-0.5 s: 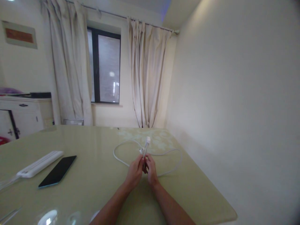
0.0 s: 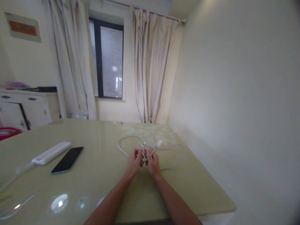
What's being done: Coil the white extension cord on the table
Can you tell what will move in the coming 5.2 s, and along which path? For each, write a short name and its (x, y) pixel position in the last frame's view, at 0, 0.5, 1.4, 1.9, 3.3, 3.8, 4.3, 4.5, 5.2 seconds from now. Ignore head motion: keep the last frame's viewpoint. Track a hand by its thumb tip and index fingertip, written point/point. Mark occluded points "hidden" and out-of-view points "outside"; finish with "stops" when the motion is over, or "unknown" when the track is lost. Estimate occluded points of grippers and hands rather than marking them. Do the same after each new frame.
white extension cord with square socket: (146, 149) (145, 147) (142, 146) (142, 147) (142, 145) (149, 146) (153, 165) (153, 138) (146, 133)
left hand: (143, 150)/(144, 155) (146, 154)/(146, 153) (140, 150)/(134, 152) (128, 143)/(129, 149) (121, 140)/(123, 144) (80, 125)/(84, 130) unknown
right hand: (147, 150)/(143, 154) (146, 148)/(146, 161) (144, 160)/(141, 149) (142, 160)/(139, 160) (150, 151)/(150, 151) (207, 139)/(205, 143) (206, 121)/(207, 122) (194, 104)/(198, 101) (147, 147)/(145, 149)

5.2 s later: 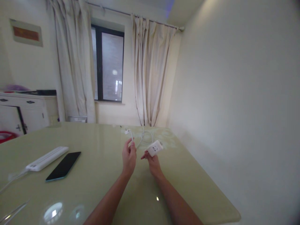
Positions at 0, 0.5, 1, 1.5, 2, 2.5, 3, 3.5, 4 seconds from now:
white extension cord with square socket: (145, 137) (146, 142) (147, 143) (147, 143) (144, 145) (141, 146) (143, 149) (143, 147) (142, 153)
left hand: (134, 143)/(134, 140) (148, 156)/(148, 155) (145, 158)/(145, 156) (145, 158)/(141, 158) (134, 152)/(133, 155) (126, 147)/(128, 150) (132, 149)/(133, 151) (118, 146)/(116, 148) (103, 147)/(105, 147)
right hand: (146, 152)/(145, 155) (145, 156)/(142, 159) (148, 153)/(144, 160) (148, 152)/(148, 152) (140, 166)/(141, 150) (142, 166)/(138, 167) (142, 161)/(144, 153) (168, 146)/(159, 146) (183, 148)/(176, 153)

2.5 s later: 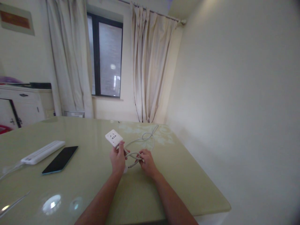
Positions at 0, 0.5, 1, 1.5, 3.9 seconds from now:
white extension cord with square socket: (139, 141) (140, 143) (141, 142) (140, 147) (140, 156)
left hand: (124, 142)/(125, 144) (130, 143)/(131, 146) (116, 140)/(113, 142) (101, 141)/(103, 142) (138, 151)/(140, 146)
right hand: (140, 160)/(135, 161) (140, 155)/(141, 148) (166, 141)/(157, 141) (180, 143)/(173, 148) (140, 154)/(137, 153)

